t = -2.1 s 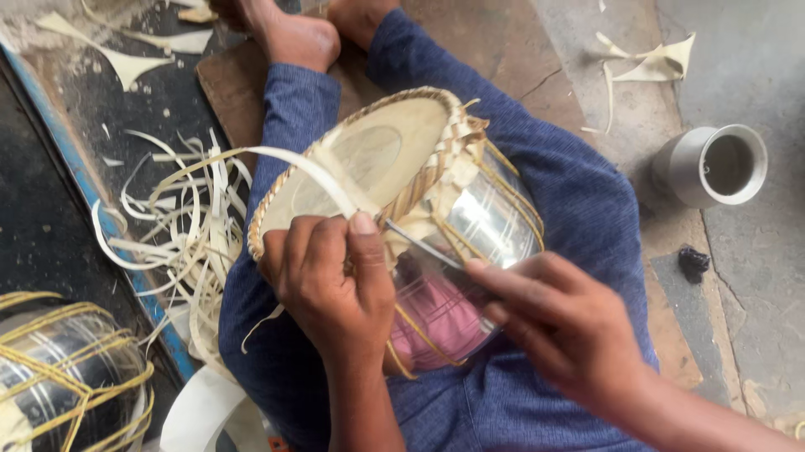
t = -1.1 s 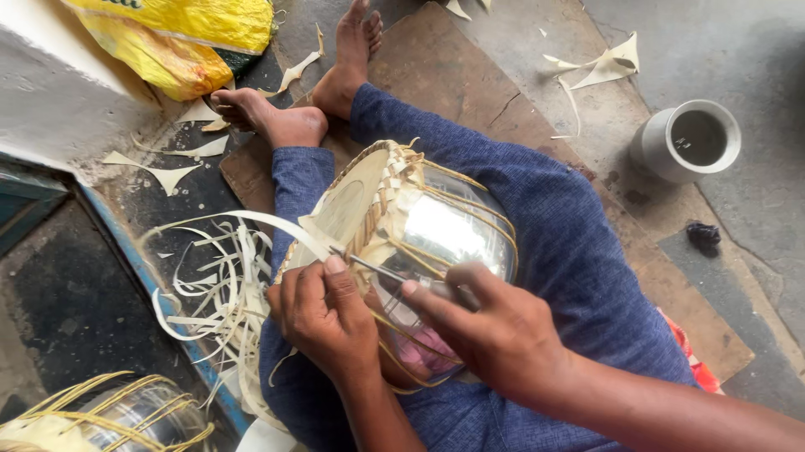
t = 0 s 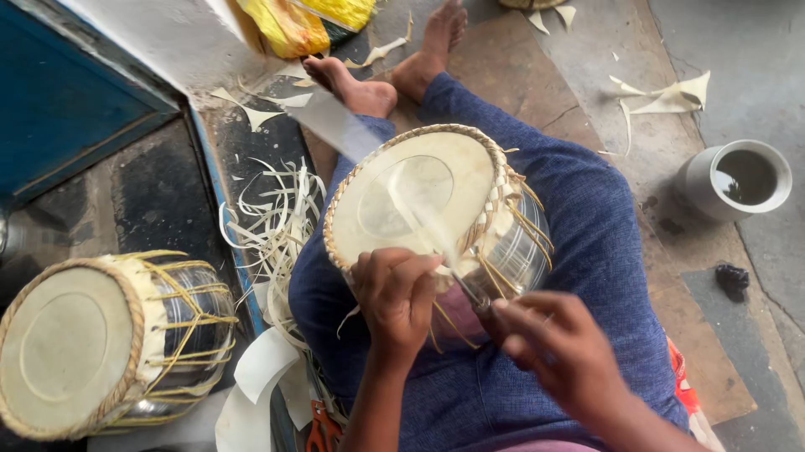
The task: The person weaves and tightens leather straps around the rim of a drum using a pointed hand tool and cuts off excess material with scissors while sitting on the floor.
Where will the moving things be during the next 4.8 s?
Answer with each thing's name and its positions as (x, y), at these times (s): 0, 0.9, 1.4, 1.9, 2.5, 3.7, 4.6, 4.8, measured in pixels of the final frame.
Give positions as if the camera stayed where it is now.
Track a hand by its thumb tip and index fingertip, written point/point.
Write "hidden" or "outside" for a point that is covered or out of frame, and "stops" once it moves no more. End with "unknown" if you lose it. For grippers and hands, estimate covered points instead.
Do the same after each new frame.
steel drum with braided leather rim: (438, 229) (429, 248) (435, 237) (450, 220) (450, 220) (412, 239) (395, 238) (411, 223)
awl with wooden handle: (483, 310) (495, 324) (495, 324) (495, 324) (495, 324) (477, 306) (670, 251) (674, 262)
long cream leather strip: (409, 207) (500, 332) (513, 226) (495, 207) (453, 244) (410, 206) (341, 217) (361, 198)
left hand: (434, 266)/(435, 259) (454, 295)/(456, 286) (437, 273)/(415, 274) (520, 319)/(513, 272) (516, 298)/(507, 291) (444, 250)/(433, 259) (372, 246)/(361, 247) (389, 236)/(379, 233)
right hand: (508, 336)/(505, 301) (546, 362)/(531, 358) (604, 328)/(601, 324) (547, 294)/(540, 277) (529, 302)/(515, 254) (485, 339)/(479, 287) (653, 277)/(669, 247) (669, 269)/(673, 244)

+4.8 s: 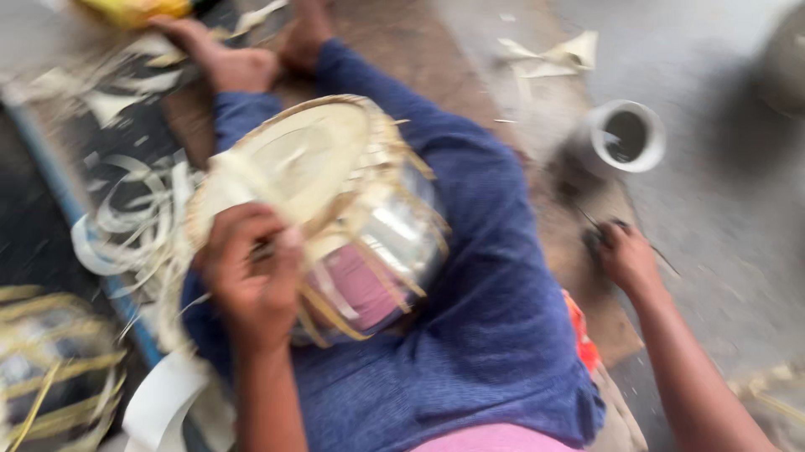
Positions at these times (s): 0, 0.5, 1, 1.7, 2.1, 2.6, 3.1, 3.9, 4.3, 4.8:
steel drum with braided leather rim: (321, 216) (323, 223) (316, 232) (312, 219) (319, 225) (315, 215) (305, 218) (321, 227) (334, 225) (327, 233)
awl with wooden handle: (600, 236) (596, 259) (596, 259) (596, 259) (596, 259) (596, 259) (596, 259) (596, 259) (596, 259) (613, 242)
long cream leather strip: (258, 188) (297, 208) (348, 257) (354, 248) (353, 256) (333, 269) (338, 265) (332, 253) (346, 261) (369, 259)
left hand: (296, 232)/(284, 228) (320, 218)/(308, 223) (324, 235)/(324, 228) (325, 236)/(320, 225) (331, 240)/(301, 221) (325, 248)/(303, 228) (319, 256)/(305, 246) (320, 197)/(295, 209) (313, 177)/(296, 192) (287, 228)/(289, 230)
right hand: (596, 243)/(599, 219) (353, 281)/(372, 267) (392, 350)/(418, 333) (420, 300)/(421, 296) (378, 280)/(390, 269) (363, 318)/(375, 308) (393, 350)/(404, 335) (358, 347)/(381, 336) (338, 349)/(363, 331) (612, 249)/(627, 236)

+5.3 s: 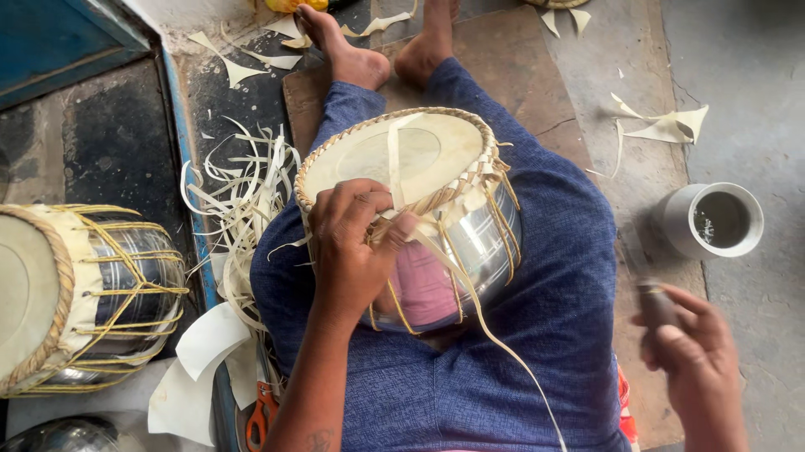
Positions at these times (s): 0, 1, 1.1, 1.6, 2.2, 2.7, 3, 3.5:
steel drum with braided leather rim: (410, 218) (395, 220) (391, 217) (382, 216) (378, 226) (374, 227) (370, 226) (366, 227)
awl with wooden handle: (655, 308) (486, 302) (482, 305) (486, 283) (486, 285) (482, 288) (485, 290) (495, 286)
long cream leather strip: (440, 255) (422, 247) (421, 246) (415, 239) (408, 237) (406, 237) (408, 234) (410, 244)
left hand: (419, 220)/(391, 206) (446, 247)/(398, 219) (446, 245)/(398, 218) (439, 230)/(392, 205) (432, 224)/(387, 203) (429, 220)/(387, 211) (433, 229)/(387, 211) (441, 235)/(385, 226)
right hand: (665, 334)/(663, 302) (492, 345)/(492, 286) (485, 343)/(488, 287) (488, 320)/(487, 266) (490, 313)/(489, 265) (485, 328)/(488, 274) (491, 335)/(487, 270) (499, 326)/(489, 263)

